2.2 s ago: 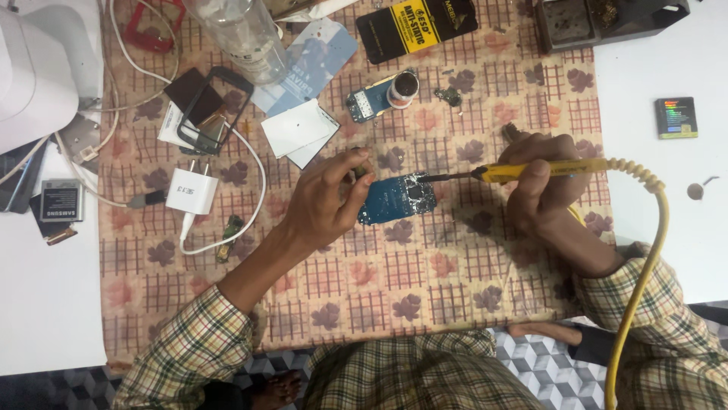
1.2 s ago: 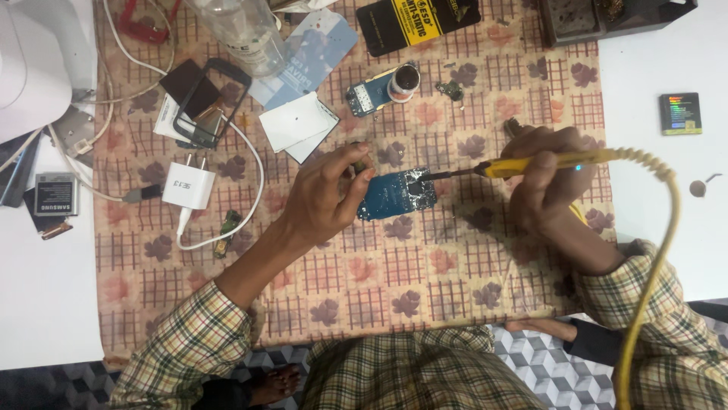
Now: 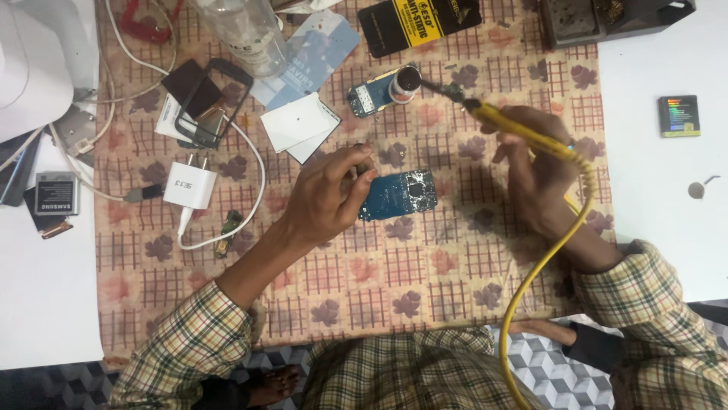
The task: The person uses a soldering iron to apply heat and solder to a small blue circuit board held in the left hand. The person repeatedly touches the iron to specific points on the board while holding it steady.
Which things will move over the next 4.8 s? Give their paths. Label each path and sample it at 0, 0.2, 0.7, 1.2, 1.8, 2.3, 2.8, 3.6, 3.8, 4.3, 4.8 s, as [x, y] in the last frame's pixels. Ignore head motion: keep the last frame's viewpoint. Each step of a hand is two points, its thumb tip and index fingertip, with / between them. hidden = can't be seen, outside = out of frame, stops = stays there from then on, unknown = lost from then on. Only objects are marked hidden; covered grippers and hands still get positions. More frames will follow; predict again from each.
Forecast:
yellow soldering iron: [506, 125] [499, 133] [542, 149] [527, 166] [519, 169] [518, 169] [518, 173] [522, 177] stops
right hand: [507, 125]/[508, 111] [491, 144]/[497, 121] [583, 139]/[560, 129] [556, 150]/[553, 145] [541, 155]/[535, 154] [541, 155]/[526, 155] [531, 154]/[531, 161] [528, 161]/[537, 156] [528, 164]/[538, 159] [527, 164]/[530, 162] [528, 163]/[529, 163]

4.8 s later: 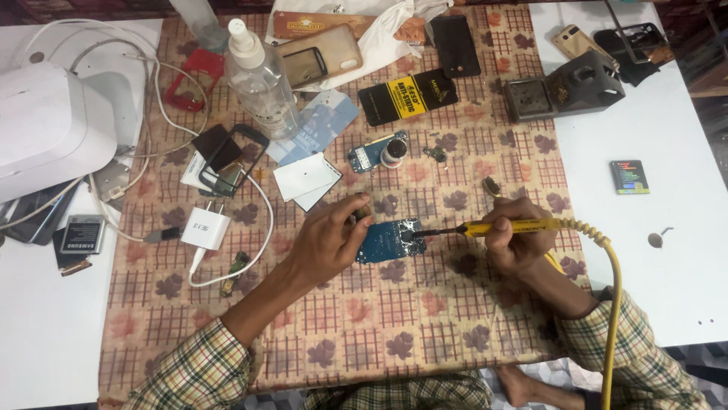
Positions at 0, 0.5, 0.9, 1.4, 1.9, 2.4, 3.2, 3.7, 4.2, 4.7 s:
right hand: [501, 215]/[502, 215] [497, 214]/[499, 214] [497, 213]/[503, 210] [497, 217]/[504, 210] [499, 219]/[539, 216] [496, 217]/[509, 210] [491, 214]/[495, 227] stops

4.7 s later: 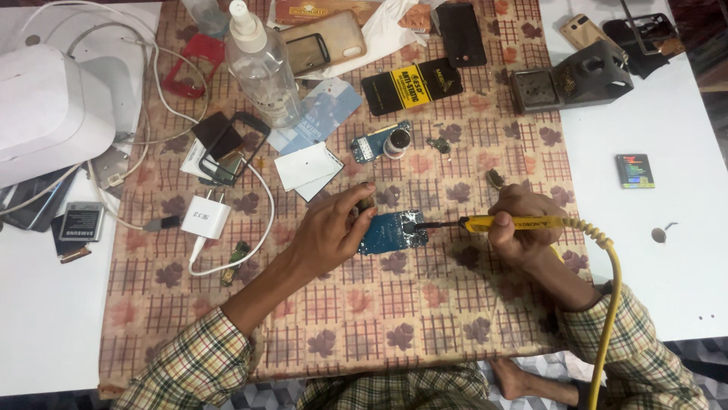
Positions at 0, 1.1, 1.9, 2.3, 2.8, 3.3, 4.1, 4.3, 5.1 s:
yellow soldering iron: [497, 223] [497, 222] [500, 222] [491, 227] [484, 254] [499, 193] [494, 211] [489, 222] [461, 216]
left hand: [372, 214]/[370, 184] [373, 215]/[370, 188] [373, 217]/[369, 187] [377, 220]/[375, 191] [368, 218]/[392, 213] [382, 228]/[394, 216] [380, 228]/[390, 213] [378, 220]/[378, 201] [379, 223]/[380, 204]
right hand: [502, 207]/[500, 221] [500, 204]/[500, 219] [517, 218]/[518, 207] [499, 228]/[510, 218] [473, 249]/[476, 239] [491, 191]/[501, 185] [503, 209]/[503, 200] [499, 226]/[515, 212] [439, 215]/[451, 216]

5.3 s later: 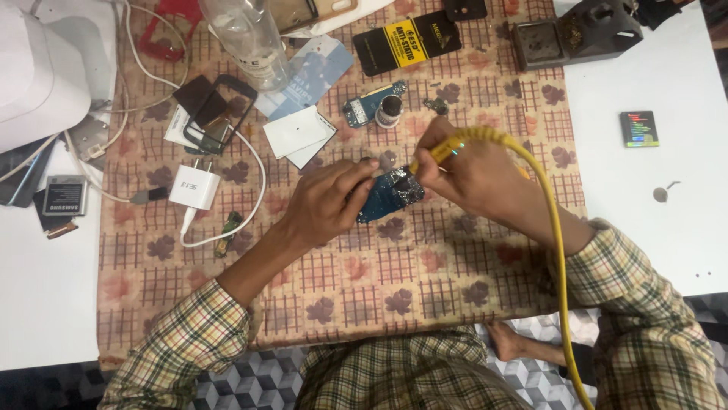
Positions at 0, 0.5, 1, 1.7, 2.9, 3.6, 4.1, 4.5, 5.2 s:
yellow soldering iron: [436, 153] [439, 142] [435, 152] [447, 156] [451, 148] [450, 160] [453, 148] stops
right hand: [416, 160]/[430, 165] [418, 151]/[438, 166] [420, 163]/[430, 171] [425, 174]/[435, 172] [453, 167]/[454, 172] [442, 180]/[430, 164] [444, 168]/[442, 164] [449, 168]/[442, 155] [447, 157]/[450, 159]

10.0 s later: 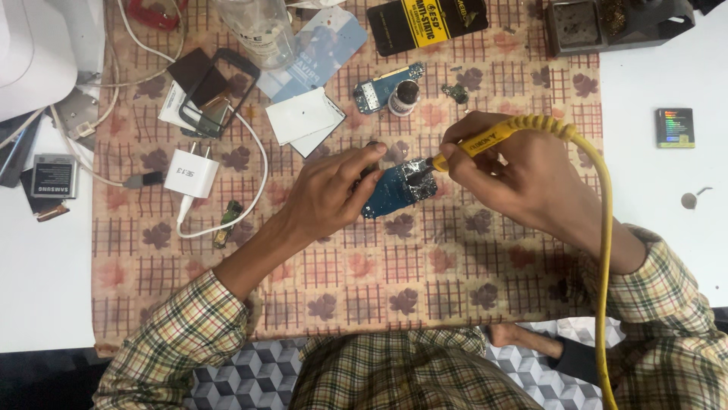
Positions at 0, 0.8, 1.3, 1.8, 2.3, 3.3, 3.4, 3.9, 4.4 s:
yellow soldering iron: [465, 149] [510, 99] [472, 89] [508, 121] [470, 144] [459, 149] [457, 150] [456, 160] [458, 154]
right hand: [457, 155]/[461, 161] [493, 102]/[491, 87] [456, 89]/[455, 82] [487, 109]/[483, 118] [457, 144]/[459, 151] [443, 176]/[430, 150] [445, 171]/[420, 148] [429, 170]/[431, 162] [445, 181]/[441, 171]

